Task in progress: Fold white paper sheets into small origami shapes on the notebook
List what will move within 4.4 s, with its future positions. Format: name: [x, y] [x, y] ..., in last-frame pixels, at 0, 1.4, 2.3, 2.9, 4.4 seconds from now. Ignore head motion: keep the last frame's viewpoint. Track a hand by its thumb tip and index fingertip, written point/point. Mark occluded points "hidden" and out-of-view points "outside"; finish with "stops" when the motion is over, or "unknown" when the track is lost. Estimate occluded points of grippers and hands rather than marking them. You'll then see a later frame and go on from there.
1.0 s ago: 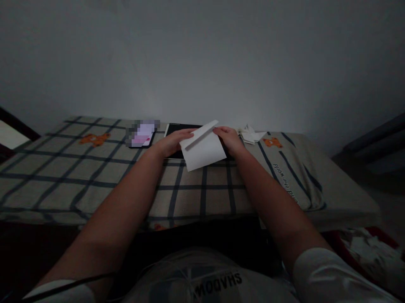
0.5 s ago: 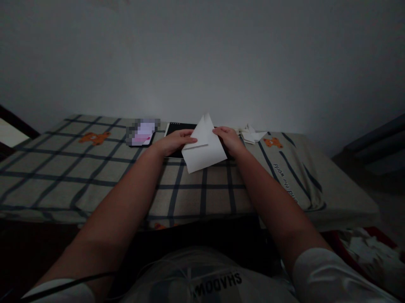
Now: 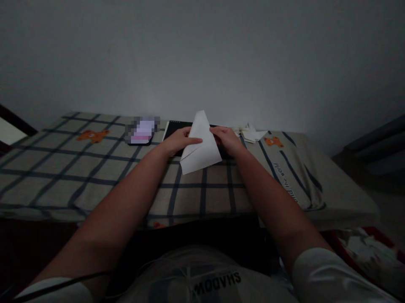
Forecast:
white paper sheet: [201, 146] [196, 147] [197, 153] stops
left hand: [202, 142]/[202, 134] [195, 130]/[192, 134] [191, 125]/[192, 128] [191, 127]/[192, 128] [192, 133]/[191, 133]
right hand: [210, 129]/[209, 134] [206, 136]/[205, 138] [204, 142]/[205, 144] [204, 144]/[204, 144] [211, 135]/[211, 130]

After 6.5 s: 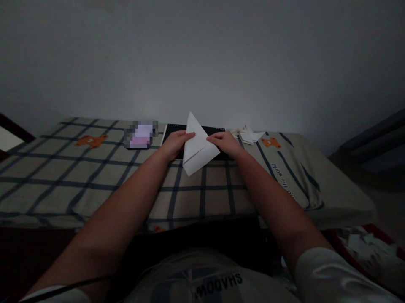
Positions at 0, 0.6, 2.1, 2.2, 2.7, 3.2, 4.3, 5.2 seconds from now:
white paper sheet: [198, 147] [198, 144] [200, 143] [202, 146] [198, 156] [193, 136] [191, 118] [197, 117]
right hand: [208, 139]/[207, 140] [207, 140]/[208, 141] [211, 136]/[211, 139] [210, 137]/[210, 140] [207, 141]/[208, 146] [214, 128]/[214, 131] [214, 127]/[207, 132] [205, 136]/[206, 138]

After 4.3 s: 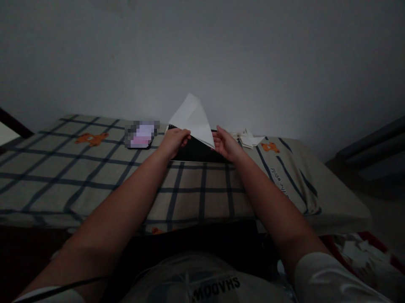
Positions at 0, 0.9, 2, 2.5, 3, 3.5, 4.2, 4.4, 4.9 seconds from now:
white paper sheet: [193, 120] [199, 119] [198, 114] [197, 116] [194, 113] [195, 112] [198, 118] stops
left hand: [191, 132]/[189, 138] [196, 132]/[195, 135] [201, 137]/[198, 140] [199, 137]/[197, 139] [198, 136]/[195, 139] [197, 135]/[195, 138] [200, 139]/[198, 141] stops
right hand: [216, 129]/[208, 135] [207, 138]/[207, 140] [203, 142]/[205, 145] [203, 144]/[205, 147] [203, 147]/[204, 148] [204, 151]/[204, 148] [204, 144]/[206, 145] stops

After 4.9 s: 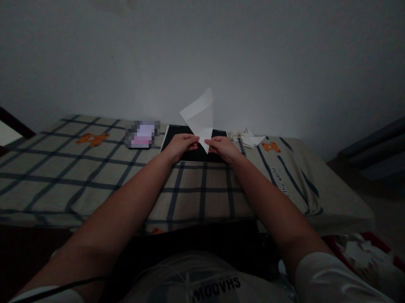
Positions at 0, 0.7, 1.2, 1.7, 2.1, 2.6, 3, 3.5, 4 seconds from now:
white paper sheet: [201, 117] [201, 118] [201, 121] [203, 124] [203, 128] stops
right hand: [205, 141]/[206, 144] [205, 141]/[206, 144] [207, 139]/[208, 142] [209, 137]/[209, 139] [211, 136]/[210, 137] [211, 137]/[211, 137] [212, 136]/[213, 137] [214, 134]/[214, 136] [215, 132]/[215, 136]

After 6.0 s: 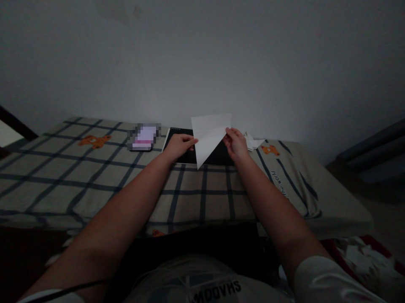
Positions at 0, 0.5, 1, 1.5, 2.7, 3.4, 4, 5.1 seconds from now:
white paper sheet: [208, 136] [205, 129] [209, 126] [205, 121] [197, 114] [205, 126] [206, 134] [203, 135]
left hand: [199, 141]/[199, 143] [195, 137]/[195, 138] [199, 140]/[198, 140] [198, 140]/[197, 140] [195, 135]/[193, 137] [198, 140]/[196, 141] [200, 143]/[198, 145] [192, 132]/[191, 130]
right hand: [227, 129]/[228, 131] [216, 135]/[214, 136] [211, 139]/[213, 142] [207, 144]/[208, 146] [203, 145]/[204, 146] [211, 140]/[212, 140] [219, 134]/[219, 136] [225, 129]/[227, 128]

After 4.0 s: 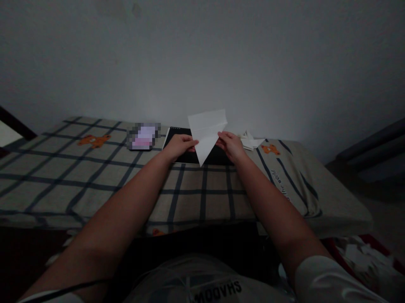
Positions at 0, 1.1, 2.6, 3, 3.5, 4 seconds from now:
left hand: [199, 142]/[198, 144] [192, 131]/[191, 129] [188, 134]/[190, 129] [191, 135]/[191, 133] [190, 131]/[189, 133] [191, 134]/[188, 130]
right hand: [219, 133]/[219, 135] [225, 129]/[227, 128] [221, 136]/[220, 132] [223, 131]/[222, 132] [219, 132]/[221, 135] [223, 132]/[227, 130]

